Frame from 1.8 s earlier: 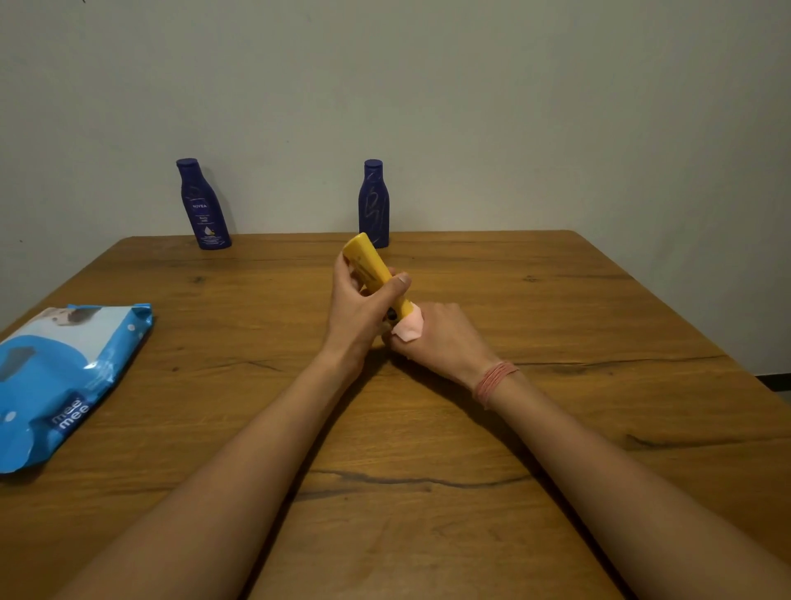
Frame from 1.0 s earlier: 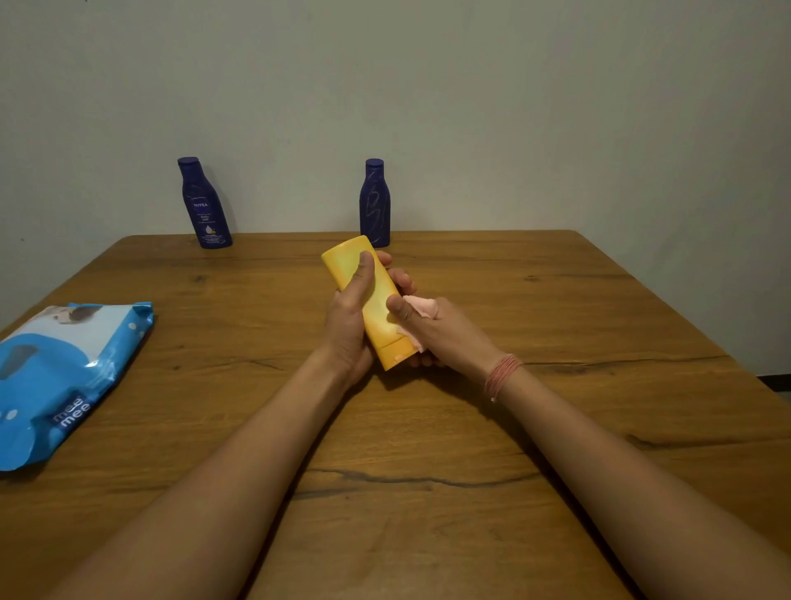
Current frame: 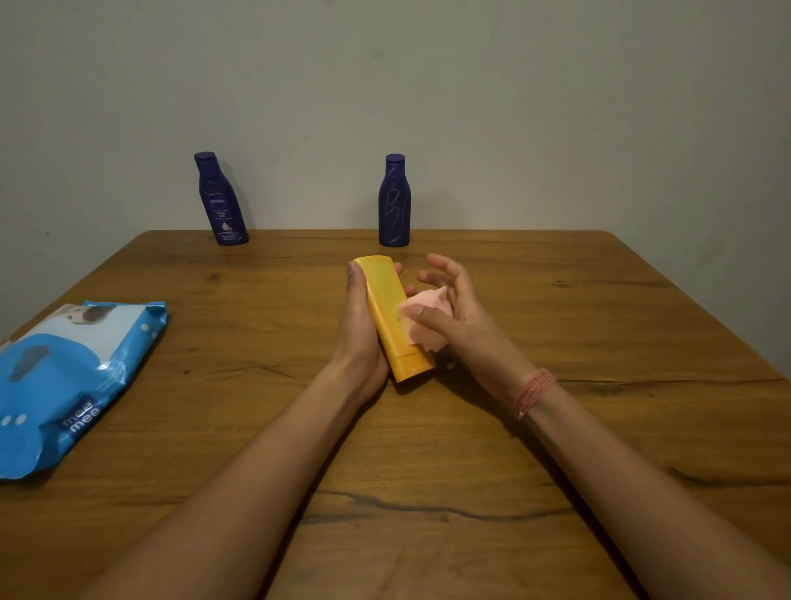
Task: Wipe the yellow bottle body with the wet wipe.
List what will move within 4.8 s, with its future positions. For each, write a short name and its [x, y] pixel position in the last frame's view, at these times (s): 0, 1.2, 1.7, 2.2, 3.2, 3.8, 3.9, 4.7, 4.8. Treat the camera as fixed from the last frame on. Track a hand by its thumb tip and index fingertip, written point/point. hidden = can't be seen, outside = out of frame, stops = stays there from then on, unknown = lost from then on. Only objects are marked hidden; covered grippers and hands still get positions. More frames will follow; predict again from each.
yellow lotion bottle: [393, 318] [453, 350] [449, 335] [436, 334] [432, 316] [379, 287] [380, 284] [437, 287] [438, 288]
pink wet wipe: [428, 317] [453, 291] [483, 274] [429, 303] [453, 314] [414, 296] [424, 288] [493, 242] [493, 240]
left hand: [355, 261]/[410, 270] [457, 297]/[469, 283] [461, 322]/[430, 255] [403, 284]/[443, 279] [397, 274]/[412, 252] [336, 259]/[344, 263] [338, 259]/[341, 267] [417, 289]/[427, 280] [417, 289]/[428, 279]
right hand: [401, 306]/[423, 257] [454, 261]/[477, 226] [466, 271]/[463, 247] [407, 306]/[417, 252] [445, 289]/[447, 279] [404, 314]/[404, 282] [413, 307]/[415, 273] [473, 269]/[486, 243] [471, 274]/[483, 239]

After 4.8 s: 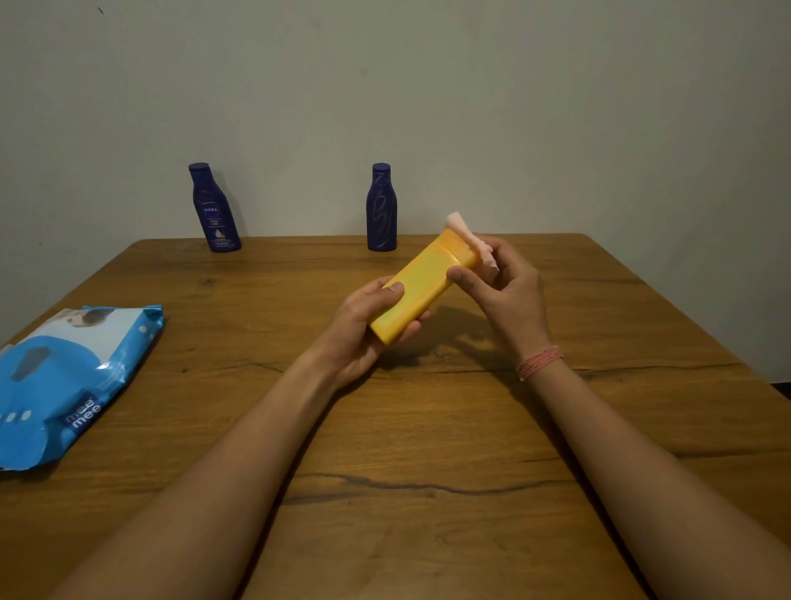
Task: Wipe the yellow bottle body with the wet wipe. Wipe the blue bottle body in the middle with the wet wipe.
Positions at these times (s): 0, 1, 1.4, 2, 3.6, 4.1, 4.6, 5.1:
yellow lotion bottle: [423, 285] [417, 298] [395, 282] [388, 251] [450, 245] [540, 194] [543, 207] [543, 208]
pink wet wipe: [472, 239] [448, 249] [417, 243] [367, 269] [552, 246] [554, 253] [556, 259] [562, 258]
left hand: [403, 285]/[413, 277] [432, 315]/[425, 269] [405, 289]/[409, 264] [390, 288]/[395, 275] [454, 232]/[442, 214] [542, 186]/[528, 172] [547, 198]/[533, 184] [523, 177]/[518, 171]
right hand: [452, 270]/[464, 239] [447, 265]/[448, 235] [428, 276]/[428, 230] [397, 296]/[381, 256] [567, 253]/[551, 244] unknown

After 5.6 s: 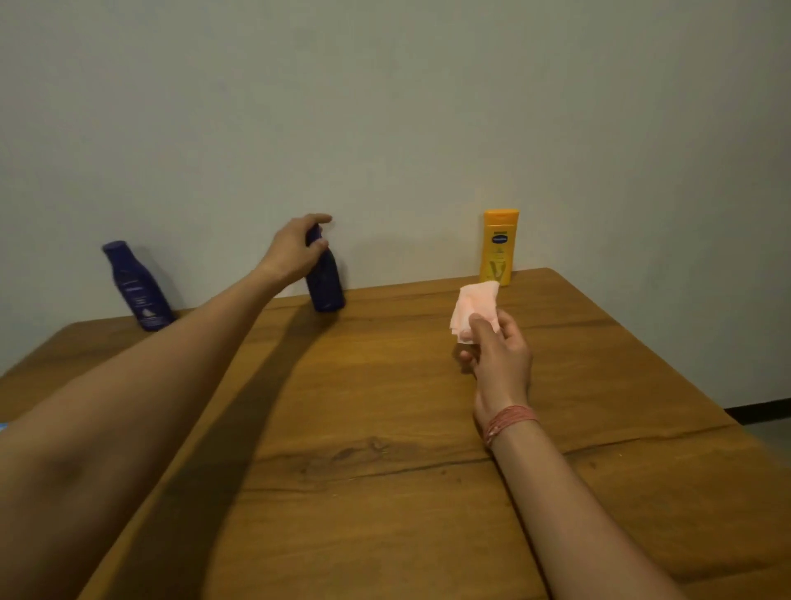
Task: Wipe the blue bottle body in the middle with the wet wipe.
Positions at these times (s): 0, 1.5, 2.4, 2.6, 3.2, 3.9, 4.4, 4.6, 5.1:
pink wet wipe: [476, 310] [274, 440] [276, 389] [271, 424] [272, 427] [280, 387] [285, 361] [283, 367] [324, 353]
dark blue lotion bottle: [323, 270] [261, 395] [298, 413] [278, 408] [283, 384] [302, 403] [339, 418] [332, 390] [341, 366]
left hand: [322, 239]/[327, 222] [206, 344]/[237, 353] [256, 345]/[290, 359] [227, 344]/[261, 355] [232, 346]/[263, 343] [252, 343]/[291, 349] [292, 359]/[308, 344] [287, 357]/[300, 346] [305, 369]/[316, 353]
right hand: [472, 318]/[478, 306] [298, 461]/[275, 442] [302, 415]/[273, 383] [302, 441]/[271, 418] [312, 431]/[273, 409] [276, 425]/[277, 356] [302, 389]/[295, 342] [287, 420]/[292, 349] [352, 388]/[324, 338]

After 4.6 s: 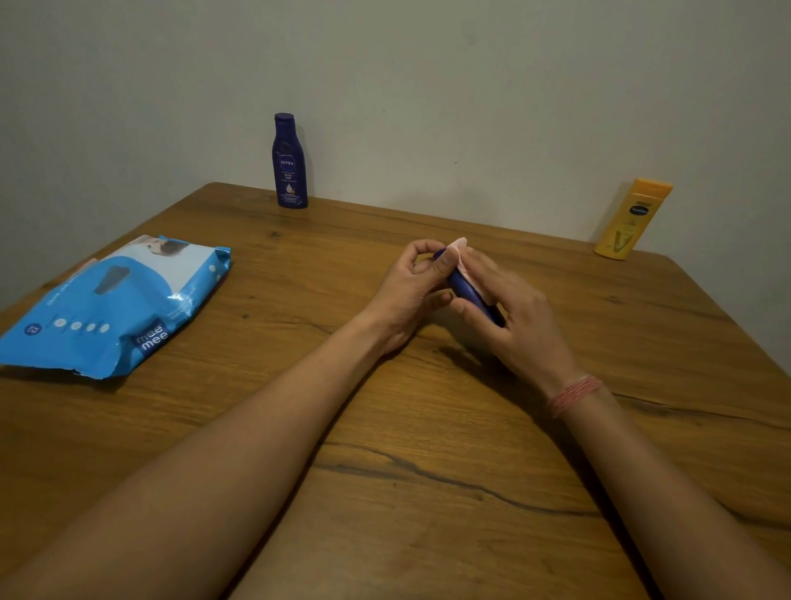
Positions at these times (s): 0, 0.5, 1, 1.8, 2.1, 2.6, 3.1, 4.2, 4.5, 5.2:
pink wet wipe: [460, 256] [481, 259] [484, 256] [503, 276] [474, 257] [486, 250] [522, 237] [539, 241] [461, 247] [486, 248]
dark blue lotion bottle: [475, 294] [482, 278] [477, 286] [472, 275] [462, 268] [459, 252] [483, 258] [490, 259] [486, 240] [498, 257]
left hand: [453, 252]/[454, 249] [464, 267]/[468, 258] [453, 254]/[448, 263] [434, 264]/[449, 233] [430, 262]/[448, 234] [424, 248]/[433, 220] [444, 246]/[439, 235] [440, 249]/[455, 245] [425, 243]/[445, 248] [443, 254]/[459, 261]
right hand: [457, 300]/[465, 245] [494, 297]/[488, 245] [495, 290]/[486, 245] [517, 294]/[506, 263] [484, 291]/[476, 249] [502, 286]/[498, 236] [526, 281]/[528, 228] [538, 286]/[538, 231] [478, 298]/[464, 239] [486, 299]/[476, 242]

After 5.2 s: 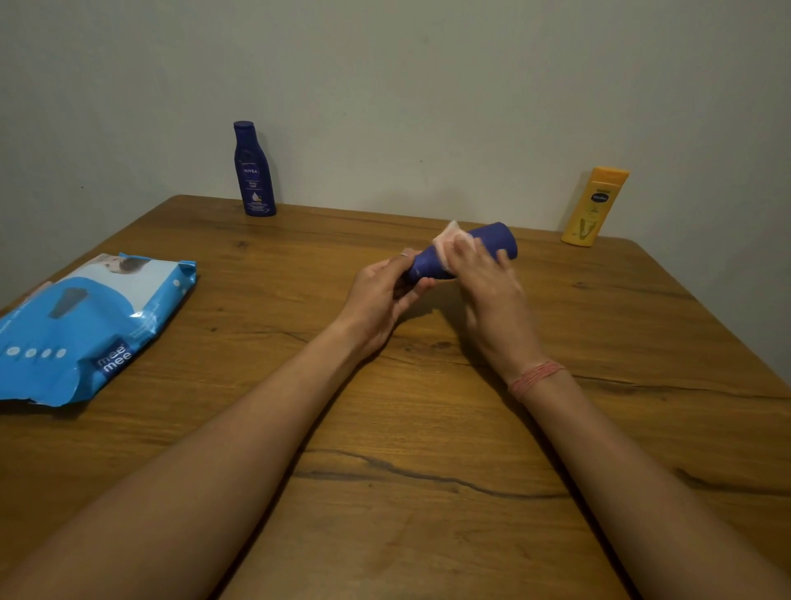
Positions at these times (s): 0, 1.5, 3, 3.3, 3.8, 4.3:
pink wet wipe: [451, 244] [494, 262] [498, 261] [490, 282] hidden hidden
dark blue lotion bottle: [463, 252] [429, 222] [452, 271] [445, 275] [447, 291] [460, 303]
left hand: [409, 253]/[427, 258] [394, 254]/[400, 244] [445, 290]/[451, 258] [438, 297]/[441, 274] [455, 311]/[459, 294] [468, 311]/[467, 276]
right hand: [456, 294]/[441, 239] [520, 262]/[514, 242] [490, 277]/[499, 225] [480, 296]/[480, 251] [462, 308]/[453, 260] [457, 315]/[451, 286]

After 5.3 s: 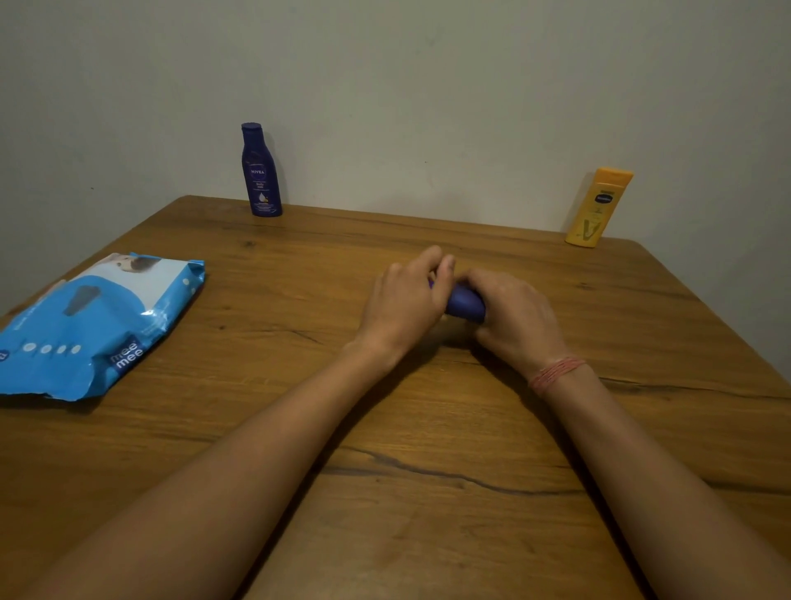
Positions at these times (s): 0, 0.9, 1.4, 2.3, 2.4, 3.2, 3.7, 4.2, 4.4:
pink wet wipe: hidden [423, 246] [409, 306] [485, 272] [475, 275] [545, 258] [538, 261] [518, 250] [496, 249]
dark blue lotion bottle: [461, 301] [453, 242] [407, 227] [431, 250] [415, 244] [479, 275] [472, 269] [468, 270] [451, 267]
left hand: [451, 259]/[444, 283] [422, 257]/[457, 270] [395, 240]/[428, 256] [463, 285]/[444, 257] [450, 275]/[428, 251] [466, 303]/[466, 273] [455, 298]/[453, 269] [447, 298]/[449, 268] [435, 293]/[435, 260]
right hand: [464, 316]/[454, 289] [440, 312]/[407, 251] [417, 317]/[398, 264] [454, 292]/[461, 250] [459, 288]/[458, 252] [533, 249]/[520, 231] [525, 247]/[516, 228] [527, 248]/[512, 232] [506, 248]/[495, 220]

